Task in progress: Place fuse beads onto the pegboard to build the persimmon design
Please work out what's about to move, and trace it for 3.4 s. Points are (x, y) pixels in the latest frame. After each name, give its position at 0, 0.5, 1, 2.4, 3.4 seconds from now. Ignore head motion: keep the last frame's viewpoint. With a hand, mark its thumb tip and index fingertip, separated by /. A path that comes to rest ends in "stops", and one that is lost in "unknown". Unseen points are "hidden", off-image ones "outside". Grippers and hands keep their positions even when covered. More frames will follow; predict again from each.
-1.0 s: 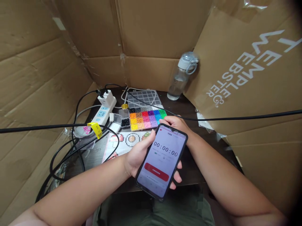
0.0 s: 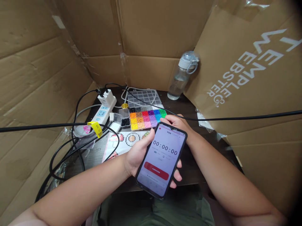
black smartphone: (161, 160) (161, 160) (161, 160) (163, 161) (157, 225)
left hand: (152, 128)/(182, 164) (151, 129)/(181, 164) (151, 128)/(180, 164) (156, 131)/(182, 169) (142, 174)/(182, 220)
right hand: (160, 119)/(171, 127) (161, 118)/(171, 127) (161, 118)/(169, 127) (163, 116)/(170, 126) (166, 113)/(169, 123)

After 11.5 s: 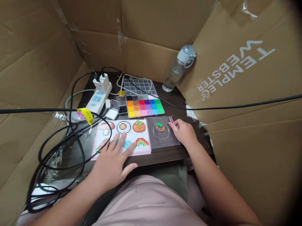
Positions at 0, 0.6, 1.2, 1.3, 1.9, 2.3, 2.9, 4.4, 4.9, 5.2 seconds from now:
pink tweezers: (174, 124) (177, 108) (155, 125) (156, 124) (157, 116) (157, 115) (155, 101) (161, 97) (153, 95) (150, 97)
left hand: (134, 162)/(137, 143) (153, 145)/(155, 134) (154, 126)/(157, 124) (153, 124)/(156, 125) (150, 118)/(153, 123) (153, 119)/(154, 121) (149, 121)/(144, 131) (158, 152)/(157, 137) stops
right hand: (170, 123)/(173, 128) (172, 104)/(174, 111) (157, 122)/(154, 128) (158, 117)/(154, 123) (152, 116)/(150, 118) (156, 112)/(155, 115) (148, 104)/(149, 109) (155, 94)/(154, 97) (146, 94)/(146, 97) (144, 96)/(143, 99)

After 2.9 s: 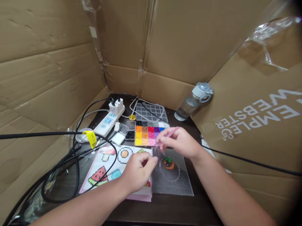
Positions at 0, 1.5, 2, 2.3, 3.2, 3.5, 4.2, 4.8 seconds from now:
pink tweezers: (166, 136) (173, 128) (164, 124) (160, 126) (153, 137) (164, 126) (159, 129) (156, 133)
left hand: (157, 158)/(150, 171) (163, 204)/(165, 177) stops
right hand: (159, 140)/(159, 144) (166, 124)/(165, 127) (158, 123)/(157, 126) (154, 125)/(153, 127) (153, 128)/(154, 136) (156, 124)/(154, 126) (152, 129)/(150, 131) (151, 132)/(148, 135)

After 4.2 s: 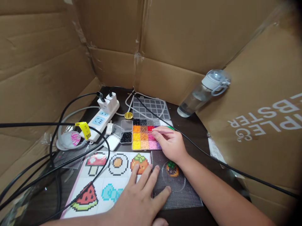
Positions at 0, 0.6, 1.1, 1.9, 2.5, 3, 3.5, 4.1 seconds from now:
pink tweezers: (161, 132) (157, 135) (157, 135) (194, 164) (194, 168) (195, 170) (195, 169) (196, 166)
right hand: (152, 132)/(150, 134) (151, 134)/(147, 138) (151, 134)/(148, 137) (186, 159)/(181, 163) (186, 166)/(182, 169) (187, 168)/(184, 172) (188, 166)/(184, 170) (190, 163)/(185, 166)

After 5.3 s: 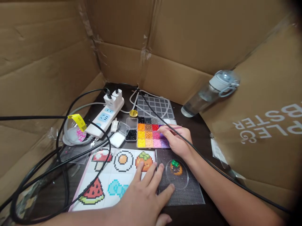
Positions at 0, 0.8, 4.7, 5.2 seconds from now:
pink tweezers: (169, 129) (158, 122) hidden (203, 163)
left hand: (174, 221)/(175, 186) (168, 195)/(177, 183) outside/(278, 198) (192, 196)/(190, 190)
right hand: (161, 128)/(158, 132) (151, 122)/(148, 124) unknown

